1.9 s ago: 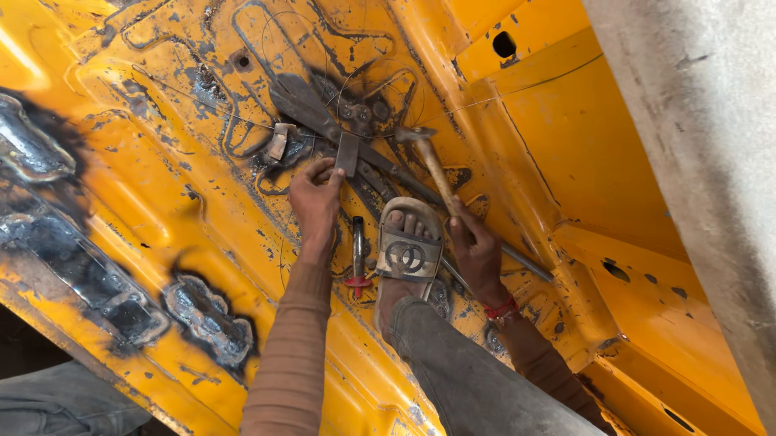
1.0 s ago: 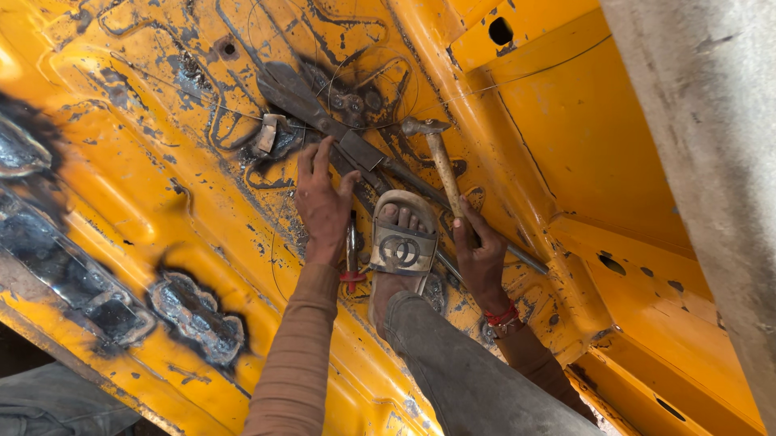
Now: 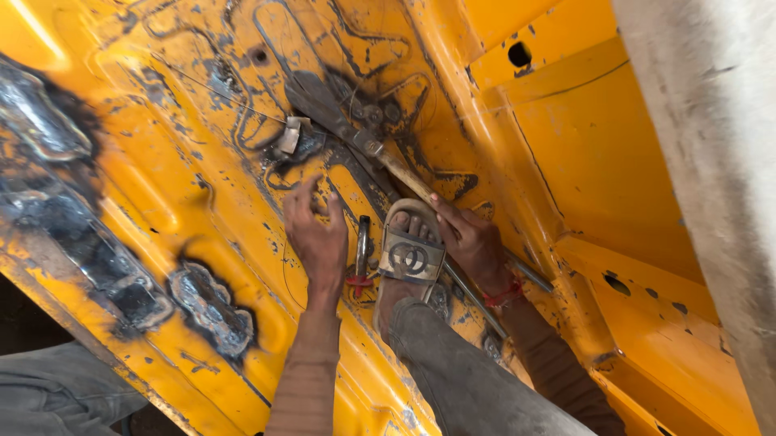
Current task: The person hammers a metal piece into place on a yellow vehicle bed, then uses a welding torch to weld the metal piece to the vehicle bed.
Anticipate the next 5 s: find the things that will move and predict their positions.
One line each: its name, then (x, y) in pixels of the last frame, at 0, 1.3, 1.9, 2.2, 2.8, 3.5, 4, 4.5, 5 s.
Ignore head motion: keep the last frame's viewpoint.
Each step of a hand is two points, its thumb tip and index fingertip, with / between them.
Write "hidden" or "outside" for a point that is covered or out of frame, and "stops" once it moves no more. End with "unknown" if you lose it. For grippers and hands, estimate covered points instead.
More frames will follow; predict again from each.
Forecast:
small rectangular metal piece: hidden (386, 155) (139, 83) outside outside outside outside stops
wooden-handled hammer: (406, 177) (431, 149) stops
left hand: (331, 196)/(317, 173) (387, 199)/(378, 118) (118, 145)/(134, 21) outside outside outside outside outside outside
right hand: (440, 217)/(434, 193) (385, 201)/(399, 134) (170, 150)/(165, 34) outside outside outside outside (401, 219)/(395, 203) (518, 312)/(508, 301)

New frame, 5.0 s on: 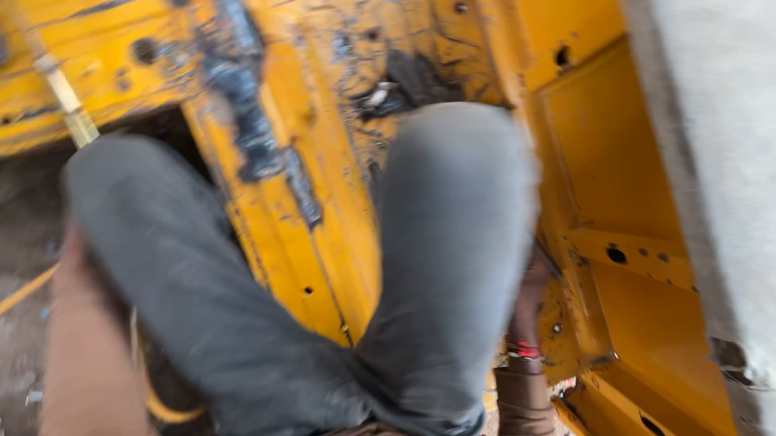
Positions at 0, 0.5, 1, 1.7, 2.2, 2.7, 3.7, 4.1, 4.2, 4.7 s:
brass welding torch with hoses: (61, 87) (29, 115) (178, 76) (439, 99) (411, 100) (422, 90) (377, 91) (325, 100) (315, 101) (310, 107)
steel spark lighter with red end: (376, 194) (376, 194) (376, 194) (376, 194) (379, 184) (382, 177) (268, 101) (127, 7) (110, 2) outside
left hand: (106, 113)/(113, 125) (77, 223)/(92, 240) (255, 295)/(256, 277) (371, 213)/(369, 207) (395, 204)/(391, 195) (400, 207)/(388, 176) (216, 16)/(228, 21) (24, 22)/outside (12, 28)/(64, 4) (21, 45)/(101, 31)
right hand: (511, 246)/(504, 242) outside/(730, 400) (63, 178)/(11, 119) (399, 96)/(412, 97) (371, 94)/(378, 118) (385, 86)/(388, 112) (338, 98)/(348, 128) (284, 108)/(307, 141) (279, 110)/(301, 139) (274, 117)/(293, 139)

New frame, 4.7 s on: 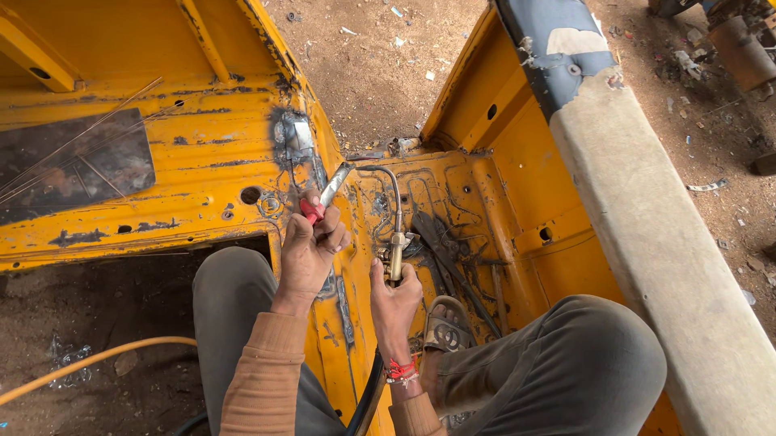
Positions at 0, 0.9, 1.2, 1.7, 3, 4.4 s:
brass welding torch with hoses: (396, 254) (393, 253) (406, 250) (426, 254) (429, 255) (419, 253)
steel spark lighter with red end: (329, 194) (326, 194) (314, 228) (174, 197) (101, 187) (101, 187)
thin filler wire: (103, 178) (103, 178) (103, 178) (103, 178) (55, 207) (146, 180)
left hand: (291, 219)/(319, 210) (296, 220)/(317, 218) (337, 229)/(338, 230) (215, 194)/(199, 198) (127, 227)/(88, 238) (180, 231)/(185, 223)
right hand: (377, 260)/(384, 275) (375, 258)/(381, 275) (381, 253)/(387, 263) (407, 250)/(410, 273) (408, 249)/(418, 252) (404, 250)/(407, 247)

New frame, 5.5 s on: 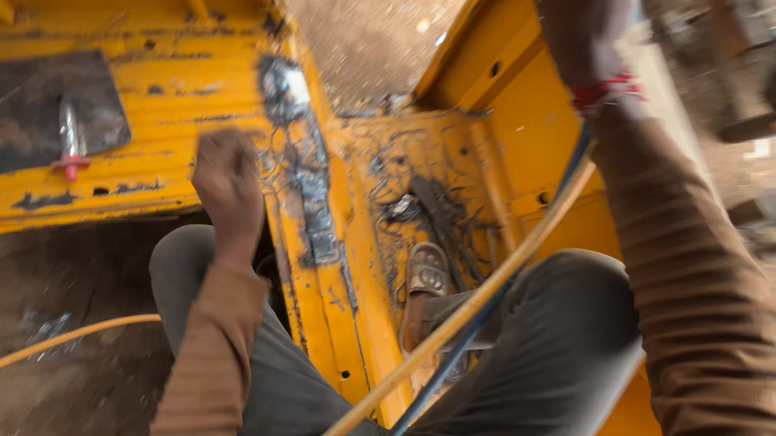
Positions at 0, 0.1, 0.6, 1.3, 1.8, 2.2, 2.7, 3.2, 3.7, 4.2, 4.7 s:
brass welding torch with hoses: hidden hidden (365, 100) (362, 117) stops
left hand: (250, 146)/(256, 156) (227, 104)/(235, 115) (250, 74)/(242, 60) (262, 81)/(257, 73) stops

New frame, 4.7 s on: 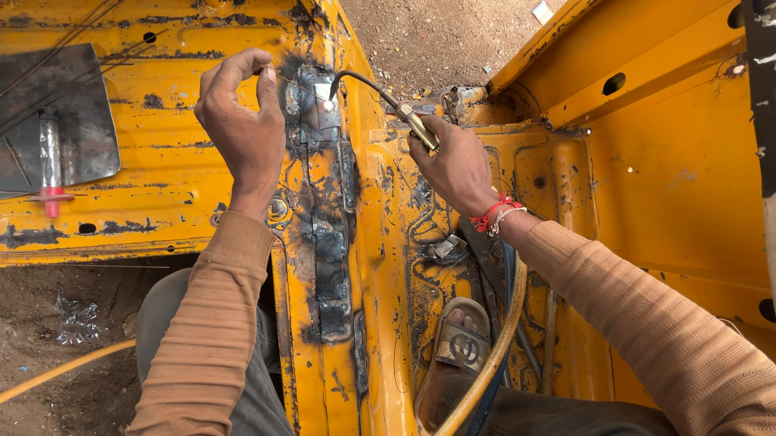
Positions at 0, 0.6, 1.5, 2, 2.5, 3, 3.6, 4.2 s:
brass welding torch with hoses: (418, 126) (417, 126) (487, 89) (473, 148) (458, 176) (431, 183) (422, 185) (412, 193)
thin filler wire: (285, 78) (285, 78) hidden hidden (399, 58) (404, 69) (409, 73) (412, 68)
left hand: (267, 71)/(265, 61) (267, 70)/(264, 61) (288, 76)/(280, 55) (351, 73)/(356, 56) (386, 52)/(397, 39) (386, 62)/(398, 58) (391, 68)/(403, 60) (391, 61)/(404, 62)
right hand: (411, 141)/(420, 127) (410, 140)/(419, 126) (473, 102)/(483, 94) (460, 157)/(465, 151) (446, 178)/(447, 178) (422, 186)/(427, 177) (413, 187)/(413, 181) (404, 194)/(407, 189)

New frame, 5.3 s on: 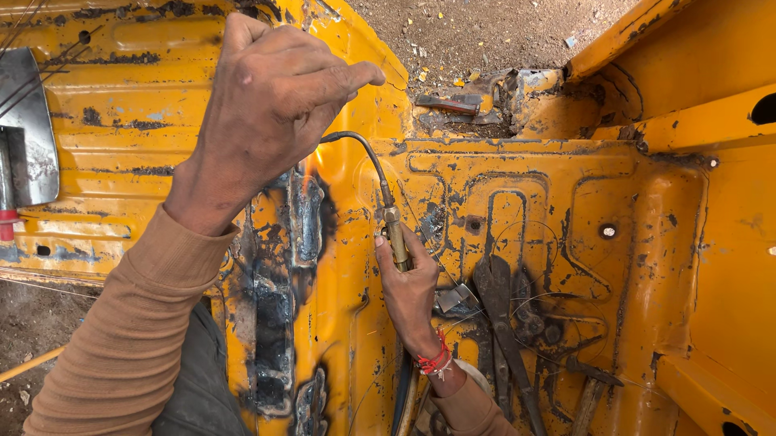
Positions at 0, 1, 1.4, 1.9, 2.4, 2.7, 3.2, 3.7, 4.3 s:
brass welding torch with hoses: (395, 236) (394, 236) (393, 235) (393, 233) (405, 212) (393, 215) (389, 214) stops
right hand: (379, 240)/(391, 222) (379, 241)/(390, 223) (377, 240)/(390, 222) (377, 239)/(387, 221) (386, 216)/(392, 206) (376, 220)/(381, 210) (372, 219)/(373, 211) stops

